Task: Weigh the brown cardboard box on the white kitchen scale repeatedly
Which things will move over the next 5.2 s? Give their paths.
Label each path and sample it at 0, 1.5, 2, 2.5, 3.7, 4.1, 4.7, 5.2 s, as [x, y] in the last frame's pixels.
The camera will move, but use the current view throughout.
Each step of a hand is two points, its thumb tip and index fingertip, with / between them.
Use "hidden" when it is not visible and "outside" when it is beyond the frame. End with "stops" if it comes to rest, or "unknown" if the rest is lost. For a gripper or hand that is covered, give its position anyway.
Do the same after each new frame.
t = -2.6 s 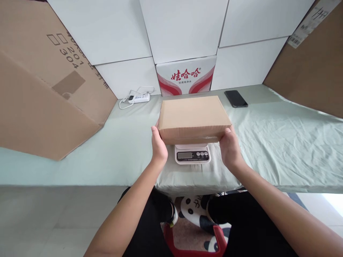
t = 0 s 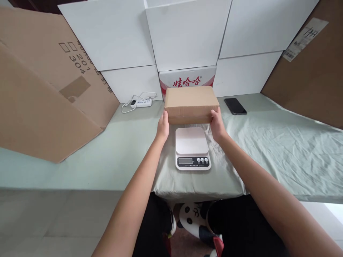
small brown cardboard box: [191, 105] [197, 127] [196, 127] [196, 127] [200, 125] [196, 98] [190, 110] [191, 111]
left hand: [165, 109]/[171, 107] [164, 139]/[173, 131] [153, 137]/[160, 127] [142, 135]/[153, 127] [161, 134]/[172, 127] [168, 107]/[174, 106] [169, 117]/[171, 114] [162, 115]/[164, 113]
right hand: [210, 111]/[208, 102] [225, 139]/[221, 124] [236, 136]/[235, 122] [247, 132]/[238, 124] [226, 134]/[225, 120] [222, 108]/[224, 96] [207, 115]/[212, 104] [211, 113]/[216, 104]

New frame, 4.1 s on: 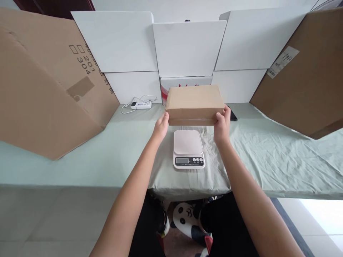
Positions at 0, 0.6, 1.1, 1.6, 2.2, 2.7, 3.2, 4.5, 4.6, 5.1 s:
small brown cardboard box: [194, 105] [188, 116] [188, 116] [188, 115] [191, 112] [194, 114] [194, 129] stops
left hand: [169, 112]/[174, 111] [169, 121]/[171, 118] [162, 118]/[163, 116] [165, 118]/[171, 118] [164, 115]/[172, 115] [161, 120]/[166, 125] [159, 132]/[165, 136] [154, 132]/[163, 136] stops
right hand: [217, 115]/[218, 105] [203, 120]/[208, 111] [207, 119]/[211, 111] [205, 121]/[204, 114] [208, 120]/[209, 107] [215, 124]/[220, 108] [216, 142]/[221, 127] [218, 142]/[221, 128] [221, 142]/[224, 128] unknown

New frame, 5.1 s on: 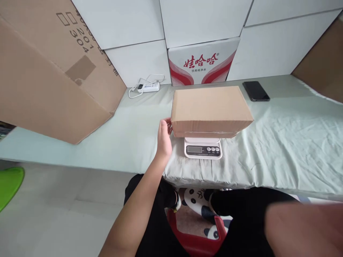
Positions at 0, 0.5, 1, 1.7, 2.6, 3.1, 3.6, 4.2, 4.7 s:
small brown cardboard box: [210, 112] [210, 112] [210, 112] [210, 112] [216, 81] [204, 92] [203, 95] stops
left hand: [161, 116]/[172, 120] [163, 117]/[173, 120] [167, 119]/[174, 122] [164, 117]/[172, 120] [174, 89]/[184, 88] [175, 97]/[182, 97] [172, 96]/[185, 98] [168, 103]/[174, 102] [170, 102]/[180, 99]

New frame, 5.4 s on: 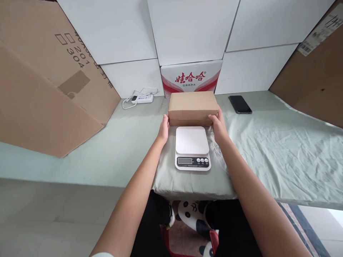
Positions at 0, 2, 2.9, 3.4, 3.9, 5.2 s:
small brown cardboard box: [192, 109] [199, 125] [200, 125] [200, 111] [192, 107] [192, 108]
left hand: [164, 112]/[171, 110] [150, 130]/[157, 121] [155, 124]/[168, 118] [162, 111]/[175, 103] [161, 106]/[172, 102] [162, 105]/[167, 101]
right hand: [209, 117]/[211, 103] [235, 137]/[251, 116] [235, 130]/[227, 120] [238, 110]/[220, 108] [221, 102]/[209, 102] [217, 104]/[210, 101]

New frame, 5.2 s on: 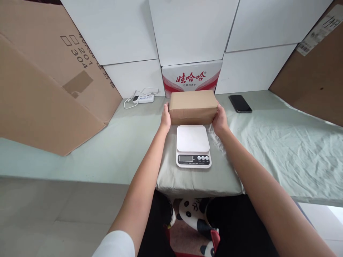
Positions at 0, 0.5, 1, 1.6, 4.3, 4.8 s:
small brown cardboard box: [193, 108] [193, 105] [196, 123] [199, 126] [196, 107] [194, 107]
right hand: [217, 103]/[210, 100] [213, 103]/[210, 98] [218, 128]/[218, 117] [222, 135]/[220, 122] [220, 104]/[212, 100] [218, 101]/[210, 102]

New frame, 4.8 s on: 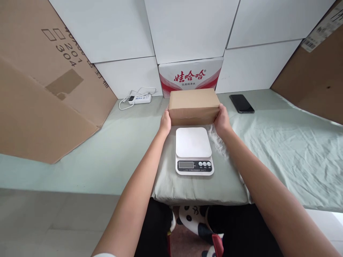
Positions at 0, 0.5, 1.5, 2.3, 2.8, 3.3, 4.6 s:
small brown cardboard box: [193, 107] [193, 107] [195, 124] [198, 126] stops
left hand: [166, 107]/[174, 106] [168, 108]/[175, 108] [157, 132]/[164, 124] [159, 134]/[165, 126] [136, 131]/[140, 124] [142, 134]/[144, 133] [145, 134]/[146, 134]
right hand: [220, 102]/[210, 103] [220, 102]/[210, 102] [237, 131]/[222, 120] [236, 135]/[225, 122] [273, 131]/[262, 123] [252, 135]/[248, 134] [245, 136]/[244, 137]

